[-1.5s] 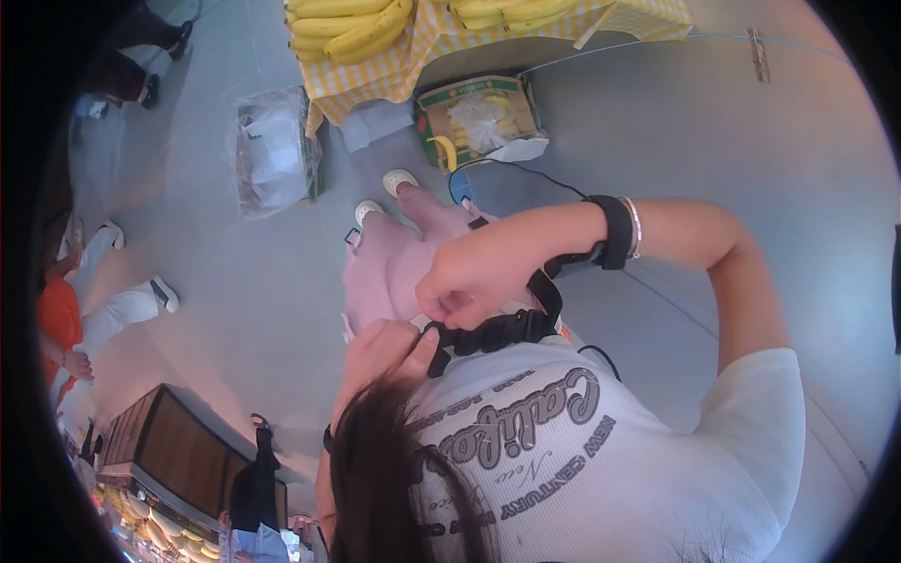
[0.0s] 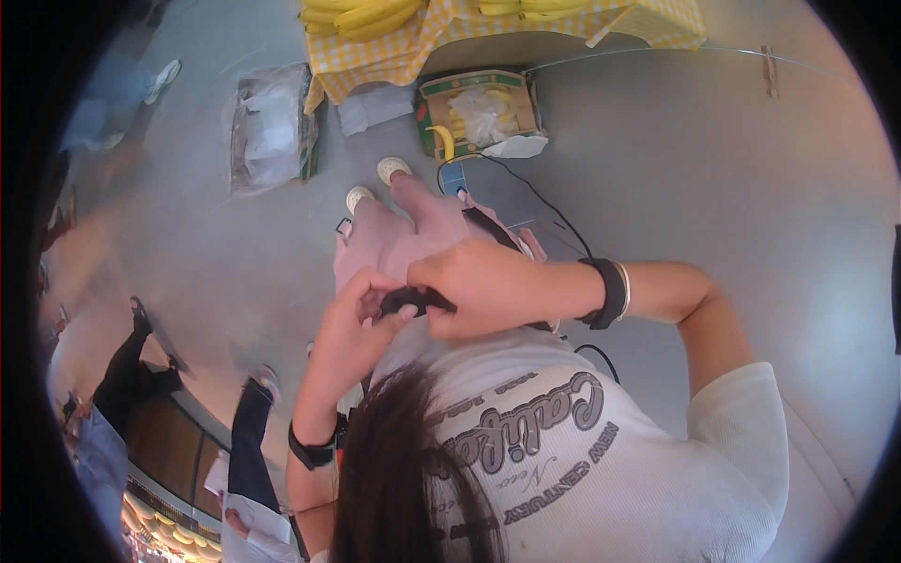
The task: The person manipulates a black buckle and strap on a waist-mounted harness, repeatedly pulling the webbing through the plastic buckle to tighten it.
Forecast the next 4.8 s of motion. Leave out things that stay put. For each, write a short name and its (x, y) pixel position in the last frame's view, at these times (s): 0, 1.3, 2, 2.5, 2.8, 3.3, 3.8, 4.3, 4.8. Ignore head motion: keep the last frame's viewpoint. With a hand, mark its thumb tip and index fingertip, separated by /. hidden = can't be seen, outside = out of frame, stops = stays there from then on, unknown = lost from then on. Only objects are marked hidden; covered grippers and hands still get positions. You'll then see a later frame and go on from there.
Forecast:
left hand: (409, 305)/(400, 285) (415, 283)/(412, 269) (455, 310)/(454, 297) (406, 355)/(415, 343) (411, 356)/(407, 330) (413, 359)/(409, 358) (412, 357)/(421, 362) (404, 346)/(412, 325) (407, 293)/(405, 279)
right hand: (438, 308)/(429, 287) (425, 285)/(424, 258) (462, 311)/(476, 288) (432, 341)/(416, 359) (427, 335)/(419, 345) (436, 340)/(437, 333) (446, 344)/(436, 340) (422, 318)/(421, 325) (417, 276)/(410, 289)

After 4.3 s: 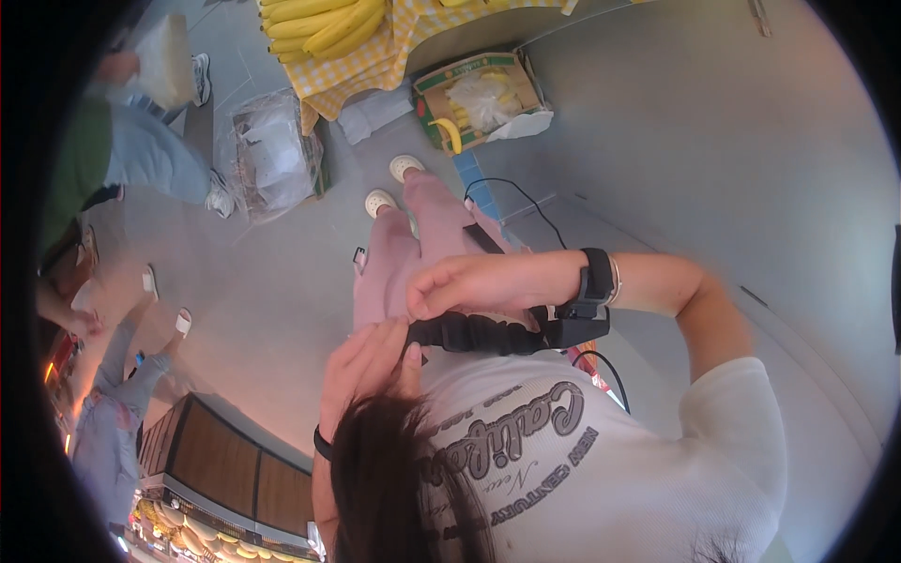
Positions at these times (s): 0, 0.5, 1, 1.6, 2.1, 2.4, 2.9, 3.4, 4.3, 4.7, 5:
left hand: (407, 349)/(411, 328) (404, 296)/(396, 283) (450, 262)/(450, 240) (389, 259)/(384, 248) (386, 264)/(376, 254) (407, 298)/(396, 279) (385, 282)/(403, 280) (406, 282)/(417, 276) (387, 280)/(396, 281) (383, 292)/(385, 279) (374, 283)/(382, 278)
right hand: (420, 319)/(422, 327) (416, 276)/(412, 291) (432, 251)/(421, 263) (412, 262)/(407, 270) (400, 250)/(398, 273) (402, 247)/(406, 261) (415, 303)/(413, 275) (424, 281)/(405, 281) (413, 282)/(414, 272) (390, 249)/(390, 244) (386, 332)/(393, 298)

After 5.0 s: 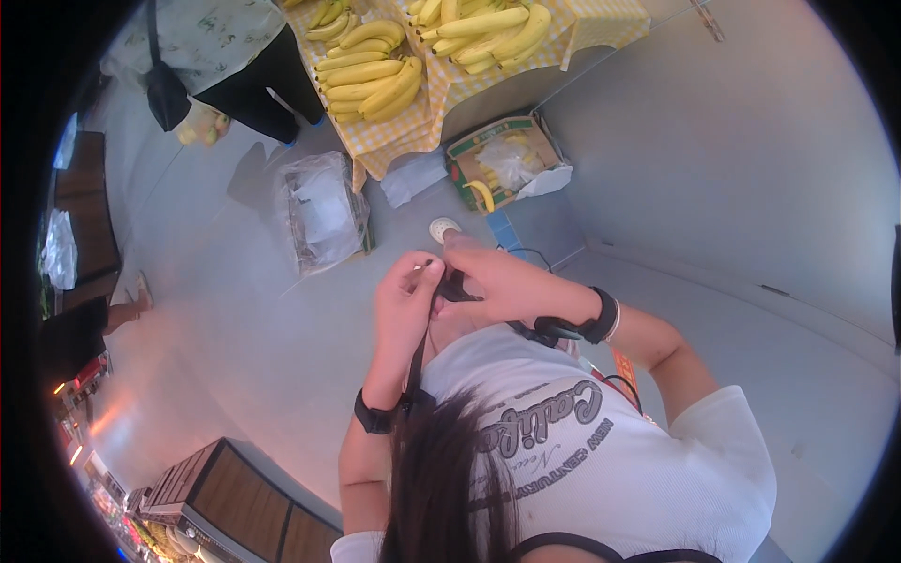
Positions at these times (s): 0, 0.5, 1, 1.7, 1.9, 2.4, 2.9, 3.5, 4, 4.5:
left hand: (436, 262)/(442, 263) (489, 227)/(497, 239) (461, 239)/(462, 239) (461, 235)/(463, 235) (417, 203)/(419, 200) (451, 303)/(449, 294) (443, 307)/(440, 293) (450, 271)/(460, 255) (458, 255)/(462, 242) (437, 274)/(440, 263)
right hand: (445, 302)/(451, 279) (496, 263)/(500, 249) (473, 270)/(479, 256) (454, 307)/(472, 320) (461, 329)/(478, 320) (462, 315)/(480, 318) (454, 329)/(463, 330) (445, 317)/(445, 315) (453, 311)/(448, 311) (448, 308)/(452, 307)

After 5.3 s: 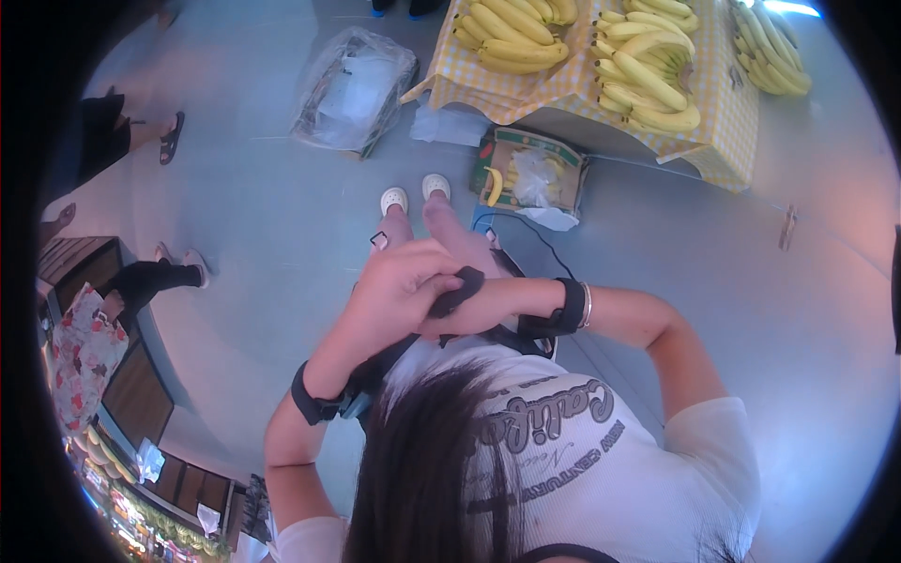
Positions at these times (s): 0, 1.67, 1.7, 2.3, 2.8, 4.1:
left hand: (446, 286)/(457, 276) (402, 310)/(399, 305) (400, 312)/(397, 305) (386, 306)/(381, 294) (363, 291)/(361, 287) (395, 275)/(397, 278)
right hand: (410, 328)/(408, 331) (440, 337)/(424, 348) (435, 336)/(420, 346) (392, 295)/(375, 283) (360, 306)/(340, 285) (425, 311)/(437, 291)

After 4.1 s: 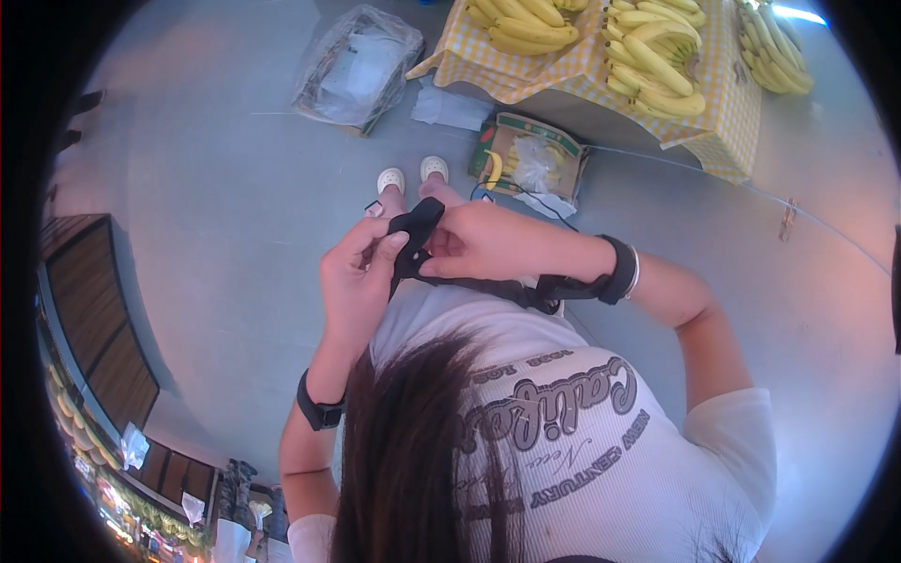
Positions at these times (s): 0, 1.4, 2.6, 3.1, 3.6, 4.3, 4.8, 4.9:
left hand: (401, 234)/(402, 237) (392, 236)/(399, 236) (371, 196)/(376, 197) (424, 137)/(421, 146) (441, 138)/(439, 147) (455, 189)/(450, 172) (445, 211)/(443, 199) (444, 209)/(444, 194)
right hand: (429, 271)/(441, 252) (423, 258)/(411, 259) (388, 225)/(372, 228) (425, 195)/(416, 202) (437, 193)/(424, 200) (458, 145)/(454, 137) (469, 136)/(462, 133) (471, 135)/(469, 127)

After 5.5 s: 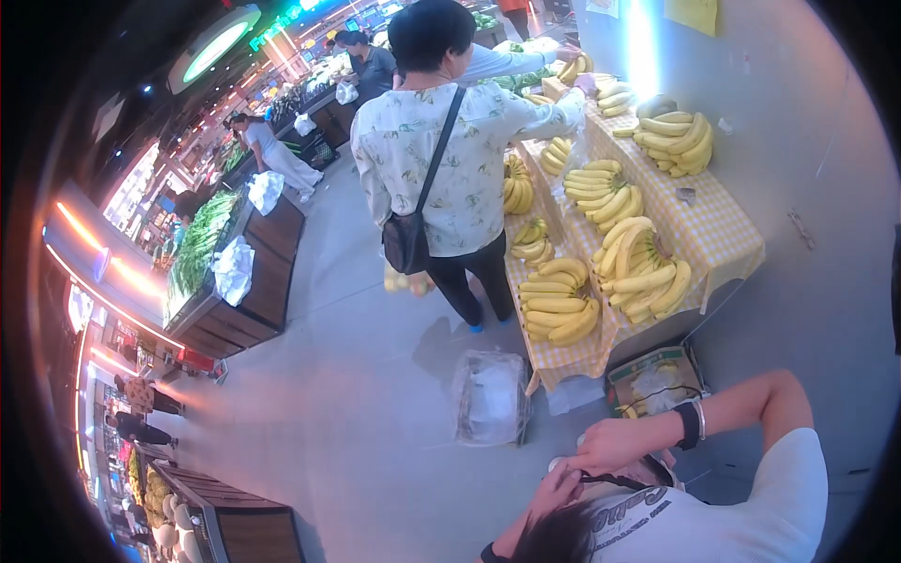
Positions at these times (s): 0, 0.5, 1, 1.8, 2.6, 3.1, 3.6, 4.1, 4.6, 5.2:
left hand: (577, 474)/(578, 470) (578, 501)/(578, 488) (583, 493)/(584, 492) (581, 495)/(577, 493) (578, 531)/(573, 521) (553, 560)/(545, 551) outside (555, 501)/(557, 498) (566, 494)/(572, 500) (560, 517)/(565, 515)
right hand: (588, 471)/(583, 462) (603, 474)/(599, 464) (591, 476)/(583, 472) (593, 464)/(587, 463) (588, 491)/(578, 479) (585, 488)/(582, 493) (572, 499)/(565, 502) (567, 451)/(555, 453) (573, 463)/(563, 461) (566, 474)/(563, 468)

